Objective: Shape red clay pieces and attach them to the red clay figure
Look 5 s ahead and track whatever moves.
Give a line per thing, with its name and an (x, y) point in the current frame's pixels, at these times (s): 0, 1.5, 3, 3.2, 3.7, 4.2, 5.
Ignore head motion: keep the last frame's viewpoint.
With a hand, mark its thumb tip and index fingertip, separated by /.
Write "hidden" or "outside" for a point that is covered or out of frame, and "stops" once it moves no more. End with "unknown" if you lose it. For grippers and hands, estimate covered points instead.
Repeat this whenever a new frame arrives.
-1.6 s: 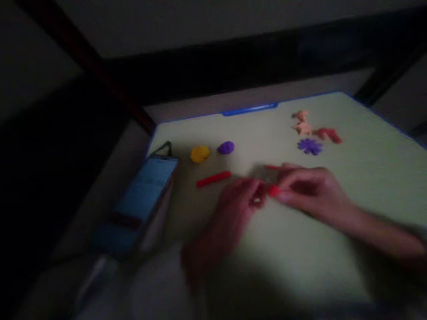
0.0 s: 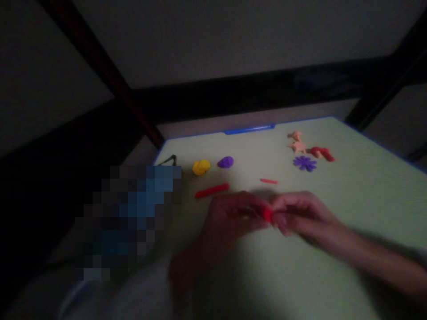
left hand: (271, 225)/(267, 209) (266, 213)/(264, 204) (271, 216)/(268, 205) (268, 213)/(268, 205) stops
right hand: (272, 219)/(274, 228) (277, 219)/(274, 219) stops

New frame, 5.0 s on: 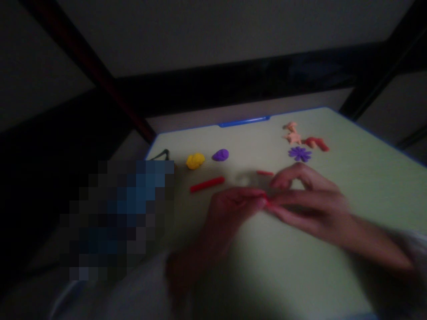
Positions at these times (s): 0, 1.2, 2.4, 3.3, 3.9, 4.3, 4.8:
left hand: (266, 203)/(264, 196) (265, 201)/(263, 194) (263, 201)/(260, 196) (264, 201)/(262, 196) (266, 203)/(263, 196) (268, 206)/(264, 196) (254, 189)/(260, 196)

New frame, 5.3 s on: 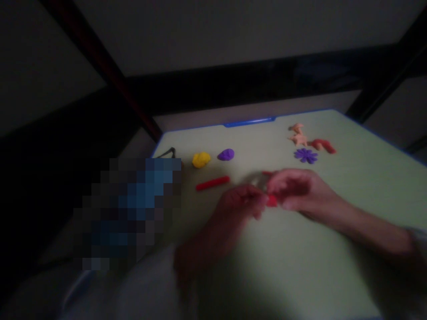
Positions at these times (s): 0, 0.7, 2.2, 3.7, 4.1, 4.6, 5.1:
small rounded red clay piece: (272, 201) (273, 198) (291, 150) (281, 196) (280, 197) (277, 194) (275, 194)
short thin red clay strip: (269, 172) (269, 172) hidden (268, 200) (268, 199) (268, 198) (264, 197)
right hand: (277, 211)/(270, 192) (273, 208)/(268, 198) (290, 157)/(288, 151) (284, 204)/(281, 190) (281, 204)/(278, 190) (276, 203)/(275, 193) (275, 201)/(271, 191)

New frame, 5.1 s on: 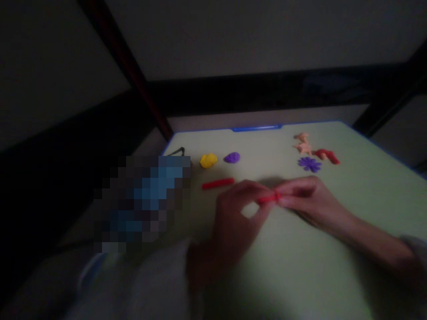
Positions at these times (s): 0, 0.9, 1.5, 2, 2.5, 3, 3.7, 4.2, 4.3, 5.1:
small rounded red clay piece: (278, 197) (278, 191) (280, 192) (275, 186) (282, 182) (315, 166) (343, 152) (343, 154) (343, 154) (337, 152)
left hand: (272, 201)/(277, 201) (271, 201)/(274, 201) (274, 203)/(275, 200) (274, 199)/(263, 184) (271, 198)/(265, 190) (267, 198)/(261, 190) (267, 200)/(262, 192) stops
right hand: (277, 204)/(274, 195) (279, 195)/(274, 185) (283, 192)/(277, 180) (275, 197)/(275, 192) (280, 191)/(282, 191) unknown

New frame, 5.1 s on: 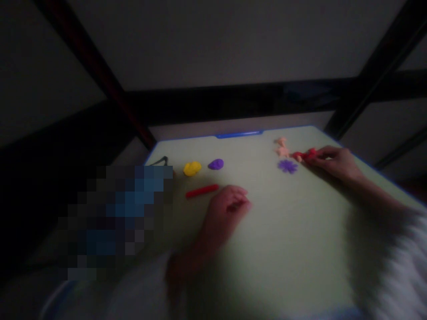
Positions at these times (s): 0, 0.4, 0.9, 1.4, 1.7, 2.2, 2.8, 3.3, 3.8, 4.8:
right hand: (307, 159)/(312, 160) (304, 161)/(310, 162) (306, 161)/(310, 162) (306, 161)/(311, 162) (315, 157)/(315, 159) (301, 163)/(319, 162) (305, 163)/(314, 163) (306, 164)/(319, 161) (325, 149)/(323, 154) (247, 183)/(249, 193)

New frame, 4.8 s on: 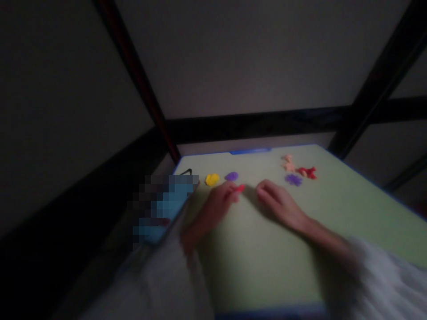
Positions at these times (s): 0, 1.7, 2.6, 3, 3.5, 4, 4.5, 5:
long thick red clay stick: hidden (255, 211) (253, 192) (255, 194) (256, 197) (257, 199) (261, 200) (265, 197)
right hand: (259, 191)/(260, 200) (260, 196)/(268, 215) (260, 197)/(259, 190) (260, 199)/(256, 192) (259, 202)/(256, 195) (258, 204)/(255, 197) (258, 207)/(253, 197) (261, 204)/(257, 196)

